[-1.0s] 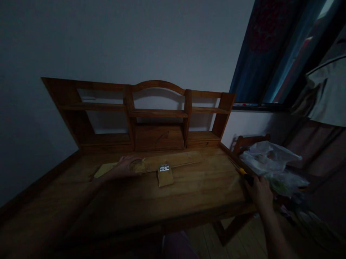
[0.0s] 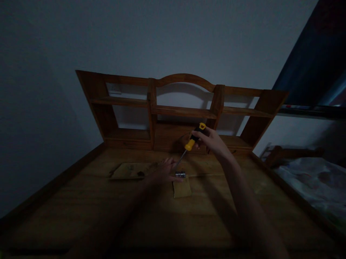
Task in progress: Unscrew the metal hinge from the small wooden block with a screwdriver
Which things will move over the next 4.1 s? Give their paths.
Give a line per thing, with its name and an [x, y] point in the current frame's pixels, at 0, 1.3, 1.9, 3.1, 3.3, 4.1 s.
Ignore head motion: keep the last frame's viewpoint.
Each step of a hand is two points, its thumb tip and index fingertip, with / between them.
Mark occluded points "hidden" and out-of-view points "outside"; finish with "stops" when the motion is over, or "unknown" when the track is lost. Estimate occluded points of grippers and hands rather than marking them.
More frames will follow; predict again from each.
yellow and black screwdriver: [190, 145] [184, 152] [182, 152] [179, 150] stops
left hand: [182, 181]/[181, 164] [181, 175]/[176, 172] [179, 170]/[177, 171] [174, 164]/[175, 171] unknown
right hand: [193, 131]/[195, 133] [181, 144]/[187, 141] [179, 143]/[186, 140] [176, 141]/[177, 132] [177, 141]/[176, 131] [179, 142]/[176, 128]

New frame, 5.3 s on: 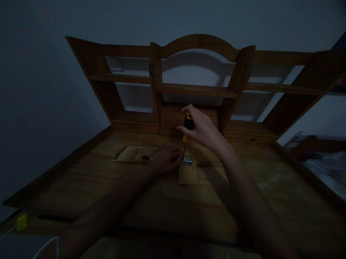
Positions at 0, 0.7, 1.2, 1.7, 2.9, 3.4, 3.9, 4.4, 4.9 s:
right hand: [181, 128]/[183, 116] [184, 128]/[179, 113] [183, 128]/[180, 113] [182, 126]/[180, 113] [183, 127]/[177, 112] [183, 126]/[178, 111] [182, 125]/[180, 112] [182, 125]/[180, 114] [184, 125]/[180, 109]

